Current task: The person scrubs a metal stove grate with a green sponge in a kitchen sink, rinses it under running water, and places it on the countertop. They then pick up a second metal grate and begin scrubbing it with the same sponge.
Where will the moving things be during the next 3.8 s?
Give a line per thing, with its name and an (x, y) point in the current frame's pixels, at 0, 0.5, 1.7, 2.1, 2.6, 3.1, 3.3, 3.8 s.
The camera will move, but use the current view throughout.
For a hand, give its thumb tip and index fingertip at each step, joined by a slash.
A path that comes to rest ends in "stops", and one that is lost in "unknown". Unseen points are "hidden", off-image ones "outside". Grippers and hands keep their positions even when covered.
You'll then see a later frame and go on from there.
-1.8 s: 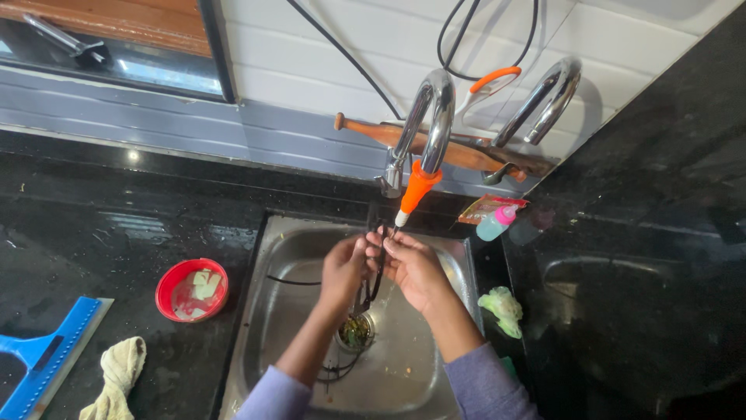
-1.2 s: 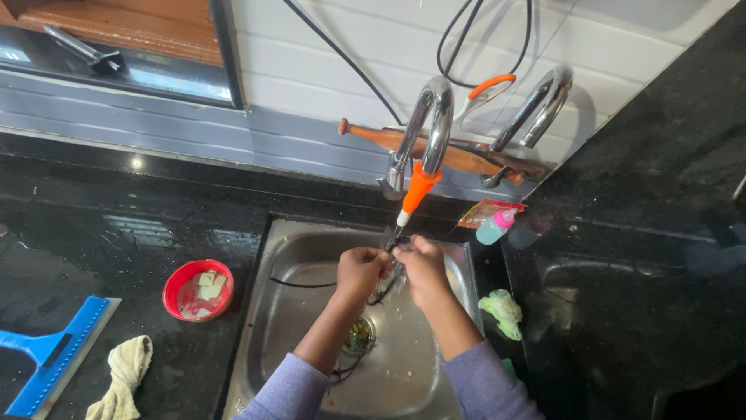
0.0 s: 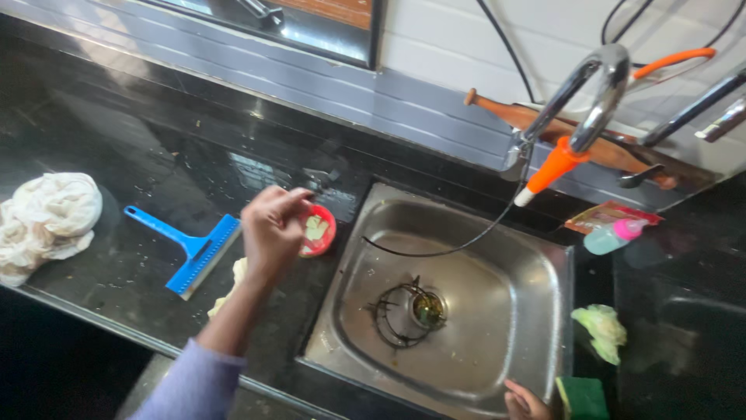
black metal stove grate: (308, 187) (248, 180) (234, 184) stops
grimy metal stove grate: (403, 315) (403, 315) (389, 280) (391, 267) (419, 301) (439, 320) (457, 341) (497, 341)
left hand: (297, 215)/(307, 198) (265, 203)/(272, 197) (390, 301)/(388, 292) (374, 282)/(371, 269) (380, 329)/(389, 315) (387, 299)/(412, 284) (383, 273)/(427, 279) (421, 284)/(455, 287)
right hand: (494, 369)/(491, 354) (466, 334)/(463, 329) (467, 380)/(472, 365) (468, 365)/(469, 349) (474, 314)/(462, 297) (475, 359)/(462, 340) (473, 399)/(469, 378) (522, 414)/(532, 410)

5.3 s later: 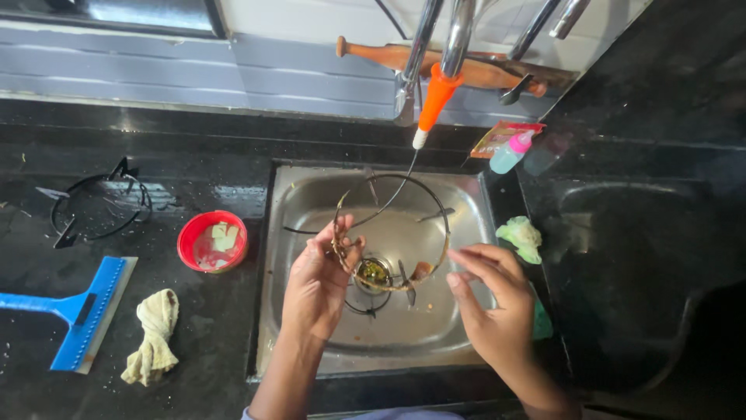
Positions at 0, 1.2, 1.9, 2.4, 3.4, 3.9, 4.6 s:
left hand: (312, 238)/(340, 223) (311, 237)/(339, 217) (307, 240)/(332, 220) (304, 244)/(330, 227) (318, 244)/(346, 228) (309, 243)/(333, 226) (333, 261)/(348, 244)
right hand: (450, 275)/(454, 248) (422, 271)/(413, 275) (457, 267)/(462, 257) (446, 262)/(428, 258) (402, 291)/(402, 291) (462, 262)/(462, 244) (451, 247)/(449, 210)

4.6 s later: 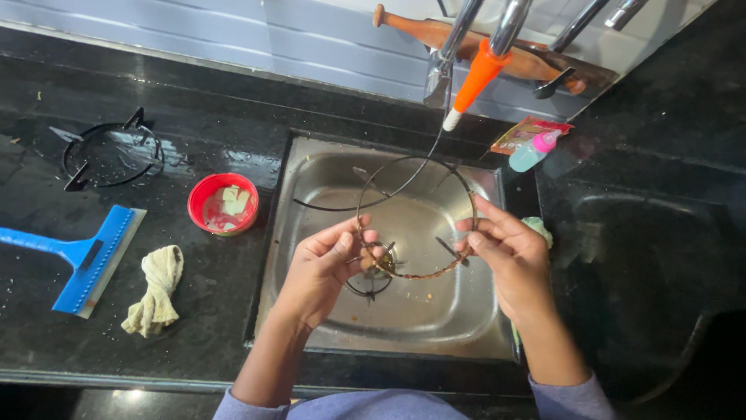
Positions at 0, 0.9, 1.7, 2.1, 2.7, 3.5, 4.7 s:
grimy metal stove grate: (416, 217) (379, 230) (377, 235) (380, 246) (372, 239) (358, 235) (360, 234)
left hand: (351, 237)/(366, 222) (382, 241)/(383, 238) (381, 233)/(394, 245) (370, 227)/(383, 239) (373, 278)/(386, 232) (372, 290)/(387, 237) (372, 279)/(382, 235)
right hand: (472, 236)/(473, 199) (423, 268)/(426, 224) (406, 263)/(402, 256) (397, 275)/(398, 266) (432, 272)/(416, 267) (438, 251)/(428, 244) (434, 264)/(426, 242)

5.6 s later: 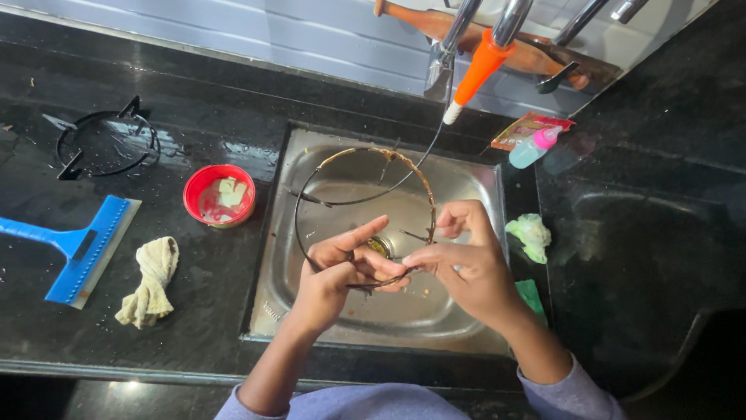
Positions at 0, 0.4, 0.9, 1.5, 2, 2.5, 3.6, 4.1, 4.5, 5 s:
grimy metal stove grate: (365, 218) (374, 218) (368, 218) (363, 222) (368, 228) (372, 226) (386, 238) (381, 238) (368, 229) (370, 232)
left hand: (354, 278)/(384, 220) (359, 277)/(394, 225) (356, 282)/(391, 224) (371, 275)/(387, 223) (372, 283)/(393, 231) (371, 285)/(398, 235) (368, 296)/(407, 241) (366, 296)/(403, 243) (375, 282)/(392, 234) (370, 290)/(394, 236)
right hand: (422, 263)/(410, 258) (425, 270)/(418, 268) (520, 229)/(487, 230) (447, 257)/(442, 252) (460, 234)/(456, 232) (451, 237)/(446, 235) (444, 260)/(444, 232) (451, 254)/(440, 248) (467, 243)/(457, 232) (450, 243)/(452, 228)

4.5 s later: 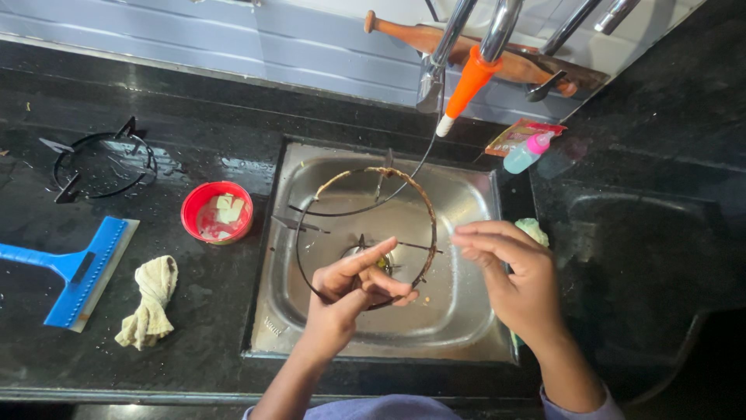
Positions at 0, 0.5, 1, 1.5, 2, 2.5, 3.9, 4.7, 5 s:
right hand: (464, 248)/(454, 237) (447, 249)/(449, 234) (445, 245)/(434, 239) (449, 240)/(438, 236) (448, 250)/(431, 234) (442, 258)/(418, 262) (441, 262)/(426, 247) (436, 258)/(435, 259) (453, 245)/(455, 224)

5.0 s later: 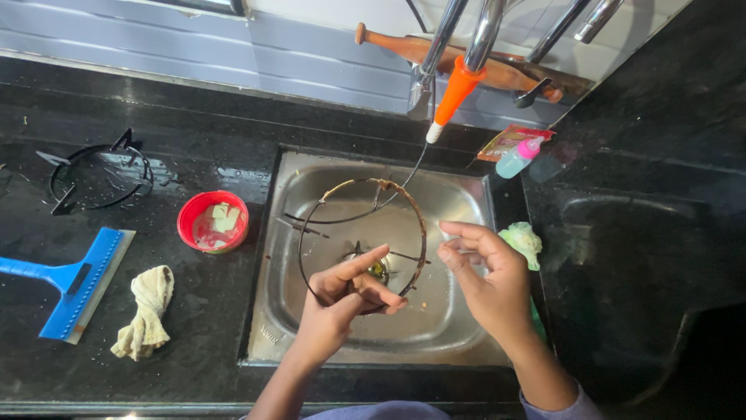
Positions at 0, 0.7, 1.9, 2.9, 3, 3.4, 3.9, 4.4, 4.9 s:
grimy metal stove grate: (362, 246) (383, 266) (389, 267) (383, 263) (382, 264) (388, 263) (385, 266) (369, 260) (373, 260)
left hand: (364, 298)/(384, 250) (378, 313)/(400, 271) (382, 316)/(403, 272) (378, 308)/(399, 268) (377, 309)/(398, 268) (383, 313)/(404, 269) (380, 310)/(400, 271) (370, 304)/(390, 262) (377, 307)/(394, 265)
right hand: (446, 251)/(448, 230) (393, 217)/(396, 196) (427, 217)/(428, 200) (421, 219)/(429, 208) (422, 218)/(429, 208) (424, 216)/(430, 211) (430, 221)/(432, 215) (436, 256)/(430, 243) (442, 272)/(435, 264)

